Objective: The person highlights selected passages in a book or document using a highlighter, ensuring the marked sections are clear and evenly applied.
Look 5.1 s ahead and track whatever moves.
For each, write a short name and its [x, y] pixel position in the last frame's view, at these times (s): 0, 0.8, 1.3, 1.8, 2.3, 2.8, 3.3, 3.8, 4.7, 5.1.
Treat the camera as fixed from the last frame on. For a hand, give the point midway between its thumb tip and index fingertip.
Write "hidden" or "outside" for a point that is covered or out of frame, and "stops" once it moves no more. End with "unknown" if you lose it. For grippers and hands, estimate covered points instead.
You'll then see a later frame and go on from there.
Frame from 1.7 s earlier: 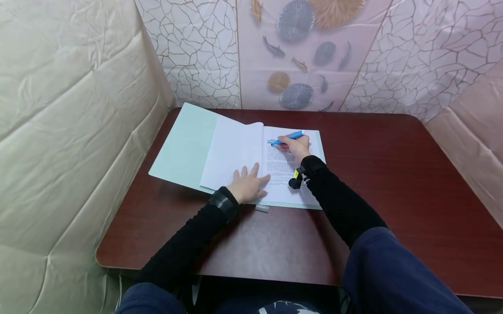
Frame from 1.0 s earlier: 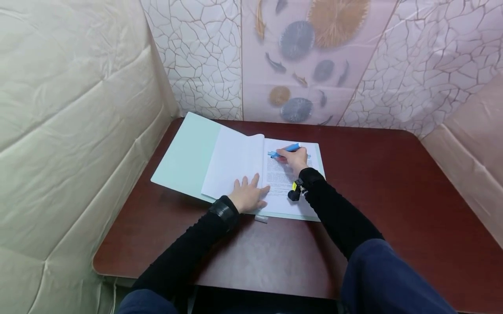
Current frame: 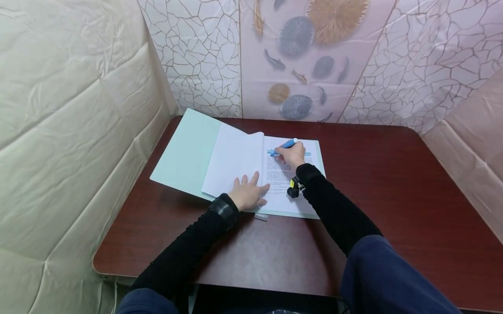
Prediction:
blue highlighter: [285, 146] [288, 146] [289, 145] [290, 145] [292, 146] [293, 145] [295, 146] [296, 145] stops
right hand: [283, 149] [285, 149] [286, 149] [288, 150] [290, 150] [291, 150] [292, 149] [294, 149] stops

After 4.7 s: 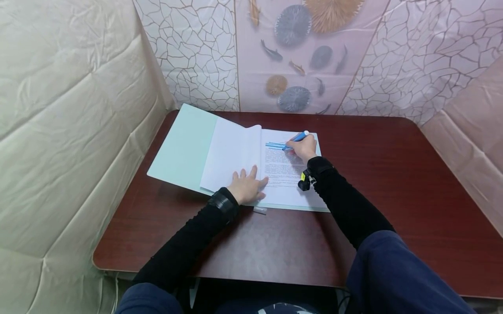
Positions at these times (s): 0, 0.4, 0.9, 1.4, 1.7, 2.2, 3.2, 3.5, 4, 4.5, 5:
blue highlighter: [296, 140] [297, 139] [298, 140] [299, 140] [300, 141] [301, 141] [303, 140] [303, 140] [304, 140] stops

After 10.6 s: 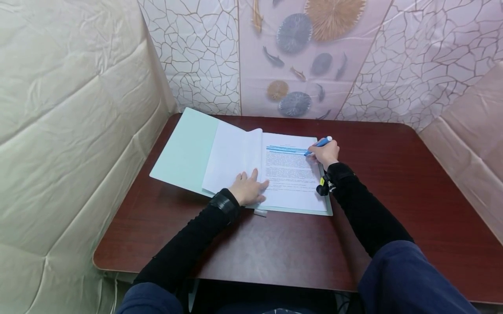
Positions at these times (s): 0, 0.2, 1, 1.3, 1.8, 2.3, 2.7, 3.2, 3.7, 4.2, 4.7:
blue highlighter: [319, 145] [320, 145] [321, 145] [323, 145] [324, 145] [305, 137] [283, 144] stops
right hand: [316, 148] [316, 148] [319, 148] [319, 148] [320, 148] [300, 136] [280, 143] stops

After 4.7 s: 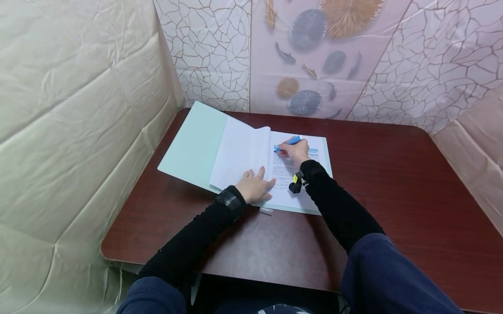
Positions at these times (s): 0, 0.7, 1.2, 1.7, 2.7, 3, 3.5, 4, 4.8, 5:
blue highlighter: [289, 142] [291, 142] [292, 142] [294, 142] [297, 142] [298, 142] [299, 142] [301, 141] stops
right hand: [286, 145] [287, 145] [288, 145] [290, 144] [293, 145] [294, 145] [295, 145] [297, 145] stops

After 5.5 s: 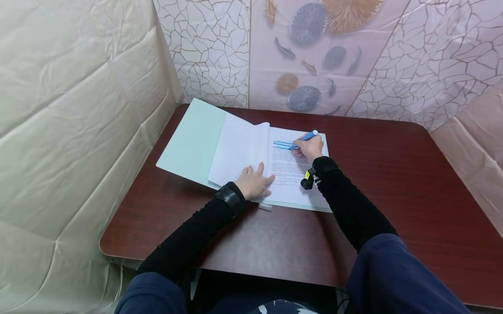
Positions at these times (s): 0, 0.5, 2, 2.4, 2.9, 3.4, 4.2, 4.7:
blue highlighter: [305, 139] [306, 139] [310, 140] [311, 140] [312, 139] [314, 139] stops
right hand: [300, 142] [302, 142] [307, 142] [307, 142] [308, 142] [310, 142] stops

